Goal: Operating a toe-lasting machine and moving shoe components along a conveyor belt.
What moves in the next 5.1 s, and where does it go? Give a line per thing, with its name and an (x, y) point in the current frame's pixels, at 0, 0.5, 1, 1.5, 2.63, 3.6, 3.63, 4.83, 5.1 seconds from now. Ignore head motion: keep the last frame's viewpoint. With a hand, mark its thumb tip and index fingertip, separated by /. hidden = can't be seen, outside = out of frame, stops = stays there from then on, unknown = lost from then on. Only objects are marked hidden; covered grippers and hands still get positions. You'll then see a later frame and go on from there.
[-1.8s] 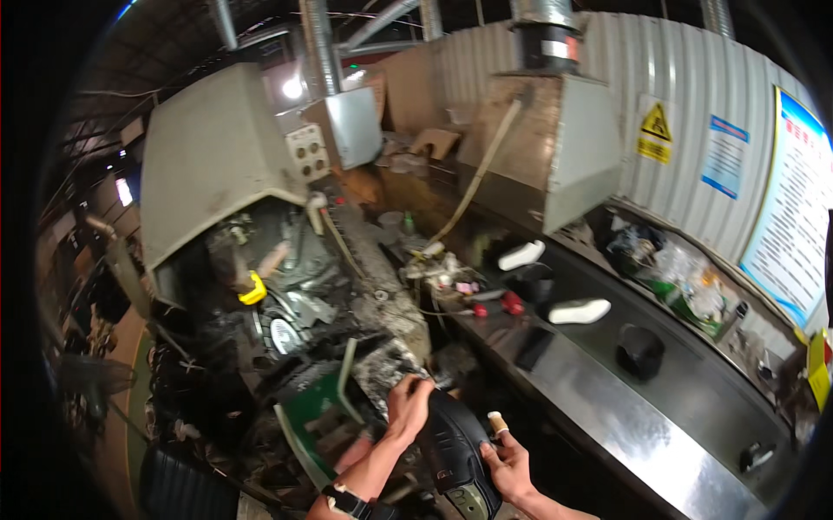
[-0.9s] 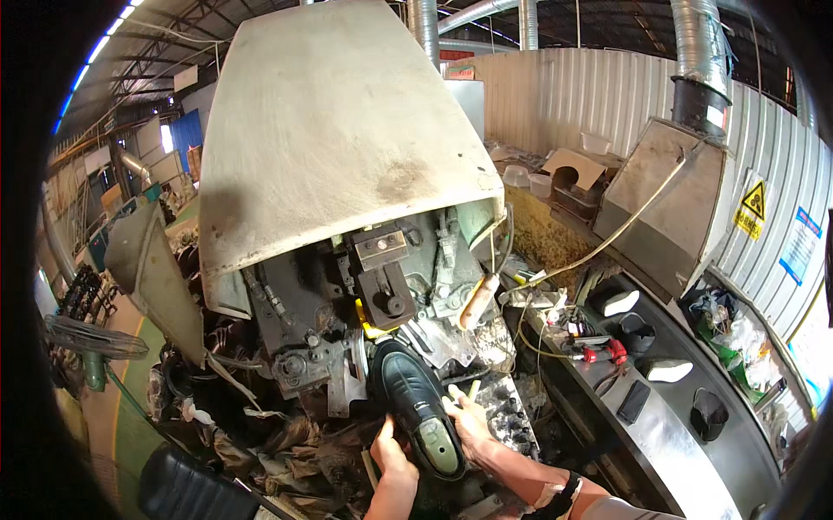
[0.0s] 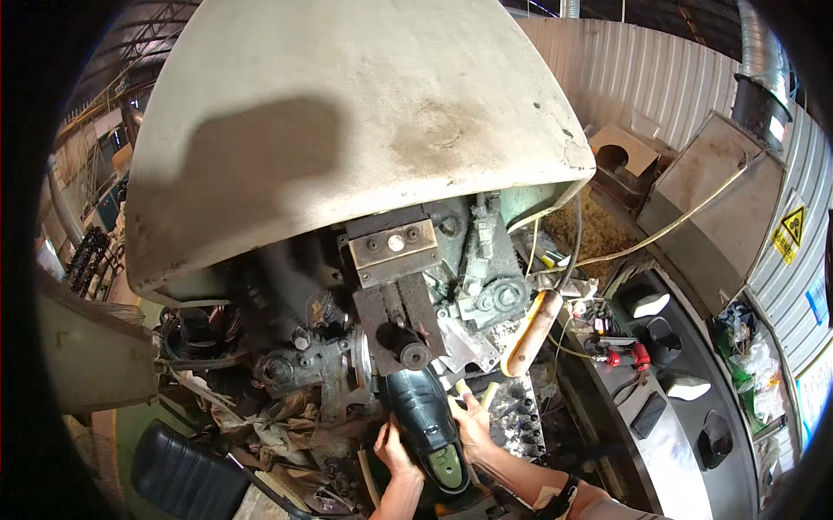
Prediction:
black leather shoe on a green last: (424, 419) (424, 418) (420, 415) (407, 436) hidden hidden hidden hidden hidden
left hand: (390, 415)/(403, 412) (383, 423)/(407, 414) (391, 429)/(413, 418) (471, 447)/(421, 422) (694, 495)/(710, 485) (689, 515)/(705, 500) (688, 515)/(703, 500) (659, 499)/(667, 483) (643, 497)/(649, 482)
right hand: (450, 398)/(459, 379) (457, 409)/(433, 412) (460, 409)/(430, 419) (539, 424)/(540, 414) outside outside outside outside outside

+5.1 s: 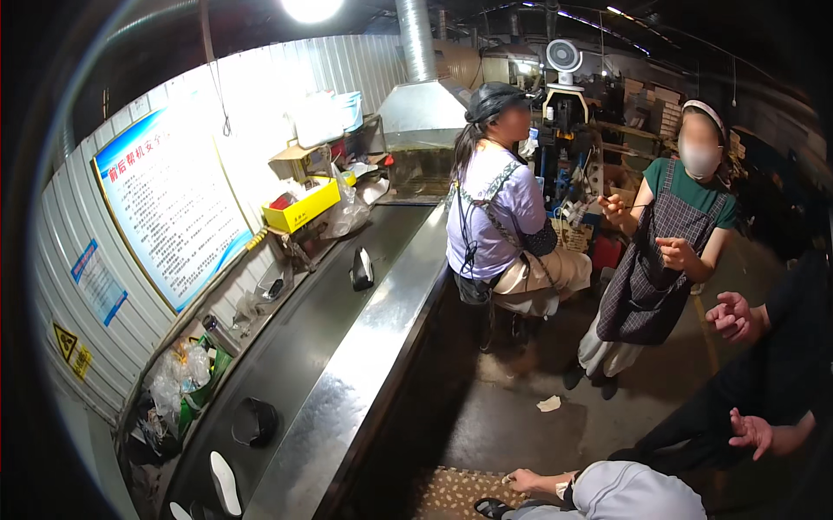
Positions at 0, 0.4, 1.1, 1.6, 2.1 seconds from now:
black leather shoe on a green last: hidden hidden (303, 478) (321, 331) (330, 302)
left hand: outside outside (300, 511)/(303, 504) (316, 340)/(316, 338) (334, 415)/(335, 412)
right hand: (513, 484)/(502, 478) (509, 487)/(503, 480) (423, 448)/(418, 440) (533, 499)/(541, 484) outside

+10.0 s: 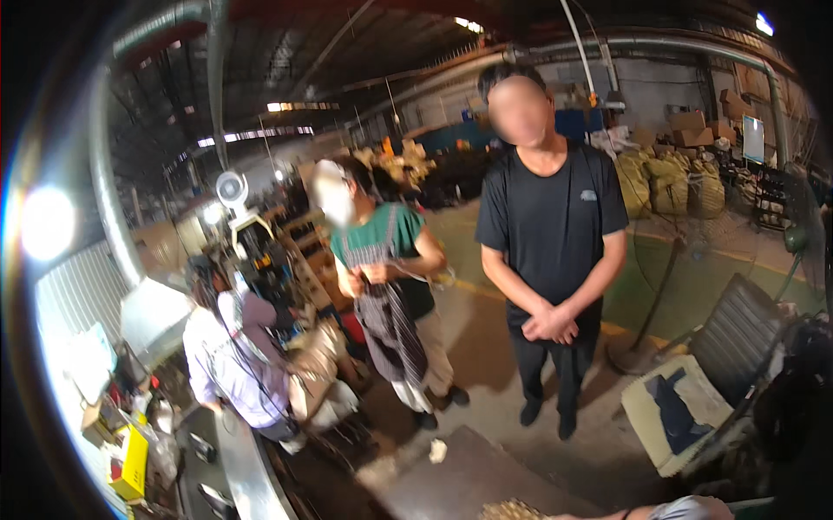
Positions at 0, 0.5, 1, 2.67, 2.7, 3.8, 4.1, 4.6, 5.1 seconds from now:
right hand: (512, 497)/(506, 489) outside/(510, 516) outside outside outside outside outside outside outside

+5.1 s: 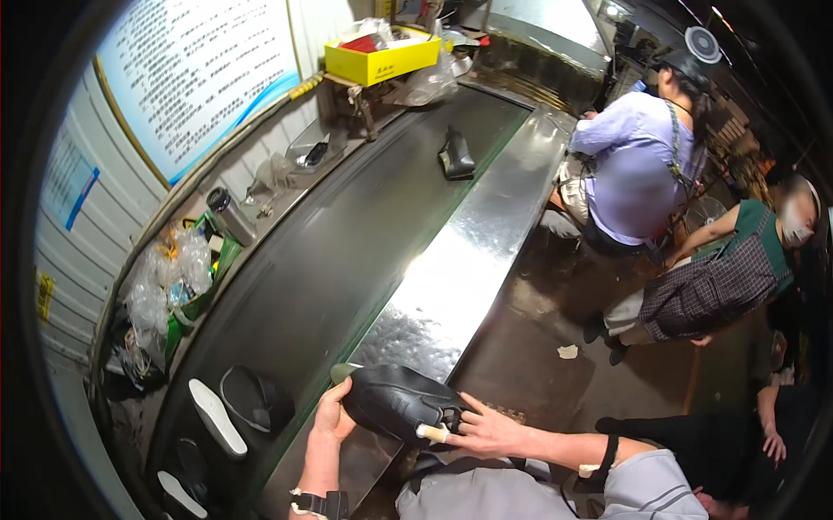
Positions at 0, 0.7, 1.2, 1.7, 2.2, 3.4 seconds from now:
black leather shoe upper: (401, 403) (385, 385) hidden hidden hidden hidden
green shoe last with white insole: (377, 393) (414, 402) hidden hidden hidden hidden
left hand: (336, 373)/(359, 371) (337, 361)/(335, 365) (364, 317)/(359, 320) (453, 281)/(442, 282) (460, 322)/(445, 321) (387, 361)/(361, 369)
right hand: (455, 447)/(438, 430) (428, 427)/(426, 386) (426, 432)/(421, 389) (453, 409)/(456, 364) (445, 425)/(443, 383) (431, 424)/(416, 385)

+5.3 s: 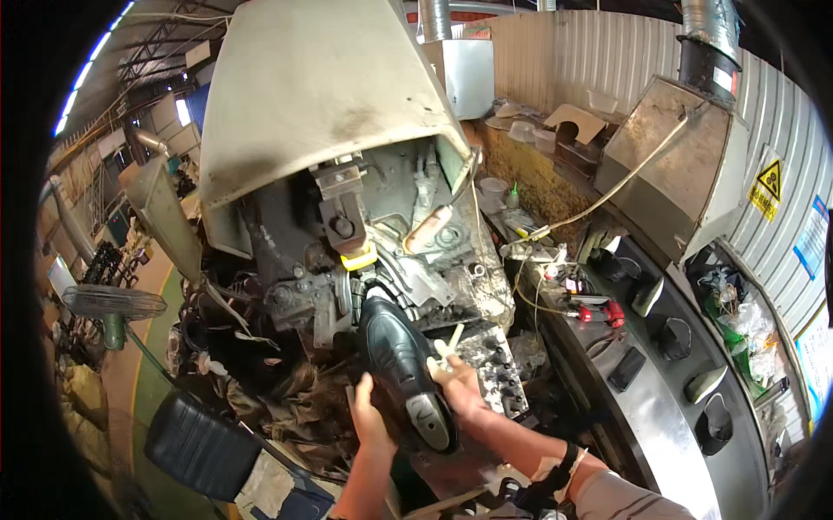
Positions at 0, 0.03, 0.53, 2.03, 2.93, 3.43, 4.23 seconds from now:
black leather shoe upper: (397, 357) (394, 353) (385, 331) (395, 345) (398, 332) (380, 325) hidden
green shoe last with white insole: (426, 416) (422, 411) (406, 378) (421, 398) (426, 380) (402, 365) hidden
left hand: (364, 373)/(384, 367) (365, 373)/(385, 367) (361, 350)/(375, 354) (368, 359)/(381, 367) (385, 357)/(377, 356) (428, 372)/(384, 349) (468, 346)/(457, 326)
right hand: (428, 367)/(431, 353) (426, 360)/(431, 346) (410, 333)/(431, 326) (420, 337)/(440, 332) (448, 350)/(447, 335) (409, 447)/(397, 445) (703, 475)/(711, 487)

